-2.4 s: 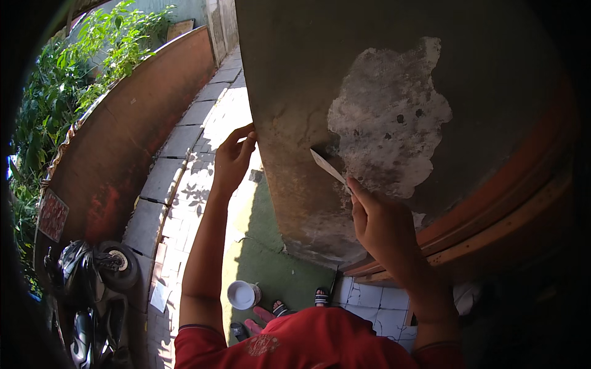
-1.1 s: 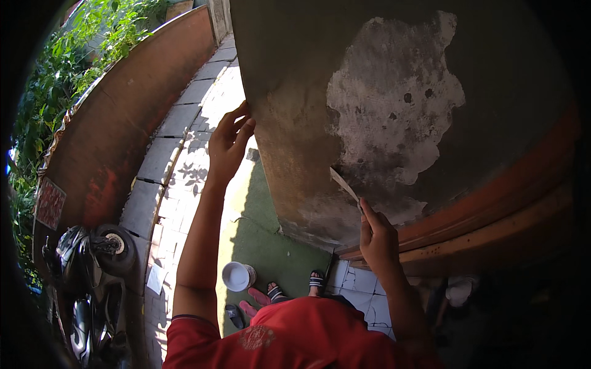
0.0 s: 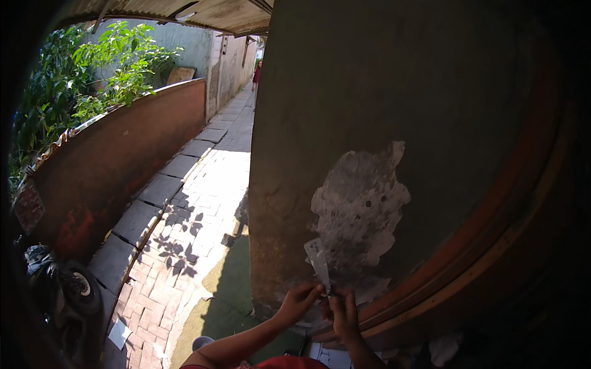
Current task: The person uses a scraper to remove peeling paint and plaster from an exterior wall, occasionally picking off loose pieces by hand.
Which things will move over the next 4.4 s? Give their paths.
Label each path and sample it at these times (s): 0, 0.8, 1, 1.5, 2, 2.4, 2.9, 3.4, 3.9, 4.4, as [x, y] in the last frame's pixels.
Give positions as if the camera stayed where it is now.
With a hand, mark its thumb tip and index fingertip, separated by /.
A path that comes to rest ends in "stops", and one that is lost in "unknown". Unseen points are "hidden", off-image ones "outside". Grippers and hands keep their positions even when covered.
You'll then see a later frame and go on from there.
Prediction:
metal paint scraper: [323, 273] [379, 220] [379, 216] [379, 212] [376, 208] [375, 187] [382, 191] [387, 194] [392, 178] [394, 207]
left hand: [320, 289]/[324, 289] [329, 225]/[333, 206] [367, 247]/[378, 219] [372, 245]/[379, 215] [374, 241]/[380, 212] [375, 230]/[379, 203] [372, 171]/[370, 152] [378, 148]/[378, 140] [371, 140]/[376, 132] [298, 167]/[306, 156]
right hand: [334, 297]/[332, 291] [378, 245]/[385, 221] [372, 241]/[380, 218] [373, 236]/[384, 210] [371, 235]/[379, 210] [369, 219]/[377, 193] [380, 220]/[387, 194] [381, 226]/[389, 199] [388, 211]/[396, 183] [395, 237]/[397, 211]

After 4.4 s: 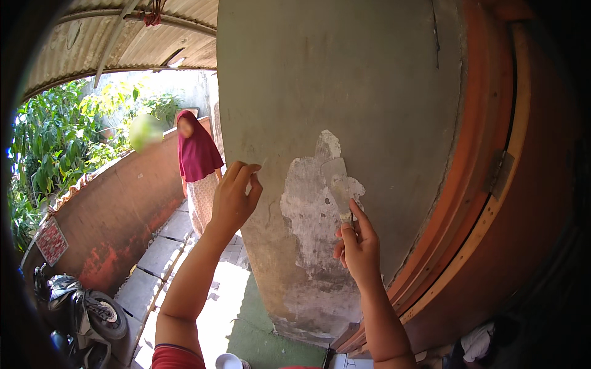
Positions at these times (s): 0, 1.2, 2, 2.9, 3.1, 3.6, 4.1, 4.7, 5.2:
metal paint scraper: [343, 201] [338, 226] [325, 202] [342, 206] [338, 205] [343, 205] [346, 199] [346, 190] [344, 184]
strip of gray-green paint: hidden hidden hidden hidden hidden [351, 161] [349, 157] [343, 153] [334, 146]
left hand: [253, 180]/[256, 171] [286, 133]/[289, 109] [284, 138]/[287, 109] [313, 156]/[323, 138] [333, 170]/[340, 156] [342, 175]/[344, 166] [339, 178]/[340, 170] [331, 180]/[332, 166] [327, 174]/[325, 166]
right hand: [346, 228]/[349, 204] [335, 250]/[331, 245] [320, 218]/[305, 222] [341, 214]/[325, 221] [336, 213]/[319, 220] [342, 213]/[326, 221] [345, 204]/[330, 214] [345, 190]/[333, 202] [341, 181]/[331, 192]

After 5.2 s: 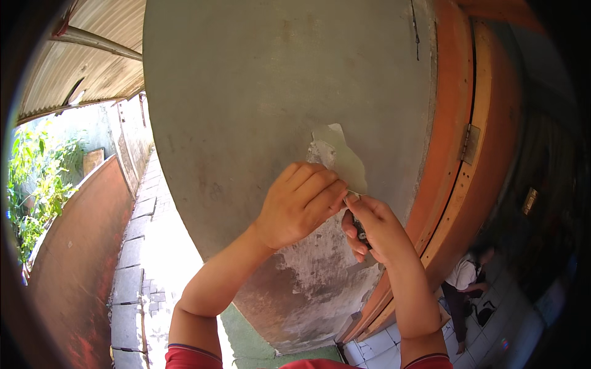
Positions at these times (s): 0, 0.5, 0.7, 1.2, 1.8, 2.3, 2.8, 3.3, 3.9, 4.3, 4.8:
metal paint scraper: [352, 196] [354, 190] [352, 192] [345, 182] [355, 247] [346, 272] [350, 254] [343, 214] [343, 235] [237, 327] [264, 333]
strip of gray-green paint: [344, 158] [343, 155] [342, 158] [306, 141] [103, 196] hidden hidden hidden hidden [227, 351] [227, 351]
left hand: [339, 192]/[343, 186] [328, 182]/[332, 177] [325, 189]/[329, 183] [289, 162]/[286, 158] [84, 218]/[92, 214] [166, 272]/[154, 265] [182, 245]/[187, 239] [200, 254]/[203, 242] [205, 260]/[203, 240] [176, 293]/[173, 293] [187, 353]/[192, 354]
right hand: [352, 195]/[335, 210] [359, 194]/[337, 208] [356, 193]/[335, 210] [353, 193]/[332, 207] [368, 263]/[356, 263] [358, 291]/[351, 287] [354, 277]/[359, 256] [352, 242]/[355, 218] [351, 260]/[351, 236] [258, 333]/[244, 320] [273, 341]/[274, 335]

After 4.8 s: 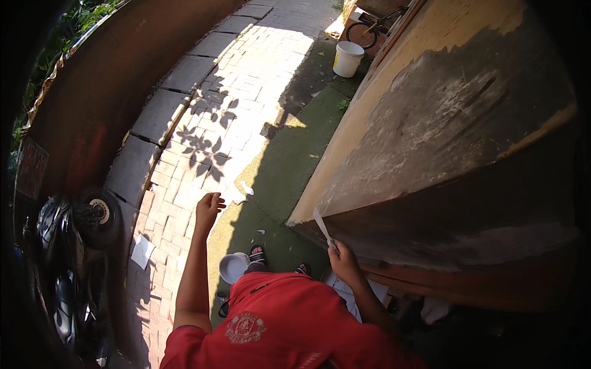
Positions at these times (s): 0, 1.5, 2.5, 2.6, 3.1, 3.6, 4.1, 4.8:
metal paint scraper: [325, 232] [310, 243] [289, 146] [288, 146] [310, 146] [366, 114] [381, 91] [326, 137]
left hand: [218, 194]/[221, 196] [208, 263]/[208, 266] [183, 180]/[181, 182] [182, 180]/[181, 181] [179, 175]/[178, 181] [205, 115]/[203, 119] [240, 98]/[238, 101] [295, 87]/[292, 86]
right hand: [329, 248]/[331, 239] [310, 251]/[314, 250] [285, 156]/[285, 158] [285, 155]/[285, 157] [307, 150]/[314, 150] [357, 121]/[366, 123] [371, 95]/[379, 99] [313, 135]/[318, 143]

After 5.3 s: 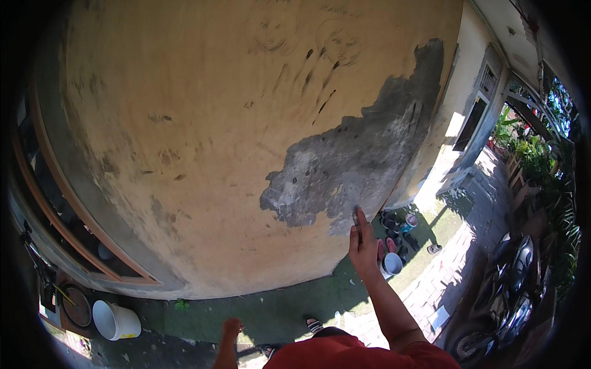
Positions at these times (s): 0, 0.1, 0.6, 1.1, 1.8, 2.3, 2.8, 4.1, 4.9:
metal paint scraper: [354, 201] [358, 173] [362, 146] [359, 144] [354, 180] [363, 288] [349, 197] [343, 209] [314, 220]
right hand: [354, 230]/[358, 212] [359, 203]/[364, 184] [357, 174]/[359, 156] [359, 172]/[361, 153] [362, 208]/[361, 193] [364, 291]/[365, 287] [361, 204]/[362, 202] [357, 207]/[356, 209] [324, 219]/[325, 220]

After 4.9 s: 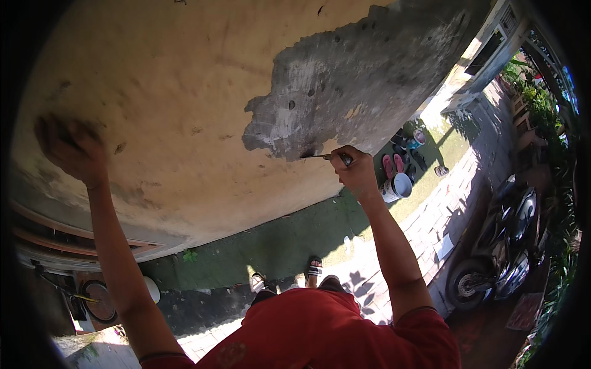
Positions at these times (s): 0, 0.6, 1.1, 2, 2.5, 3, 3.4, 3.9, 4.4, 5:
metal paint scraper: [323, 156] [318, 169] [332, 163] [325, 135] [369, 104] [418, 41] [397, 49] [412, 35] [411, 28] [407, 30]
right hand: [337, 155]/[338, 155] [327, 167]/[329, 165] [335, 188]/[334, 175] [324, 157]/[332, 141] [361, 133]/[373, 114] [412, 82]/[415, 62] [399, 83]/[401, 63] [411, 74]/[410, 55] [413, 64]/[415, 47] [412, 69]/[411, 50]

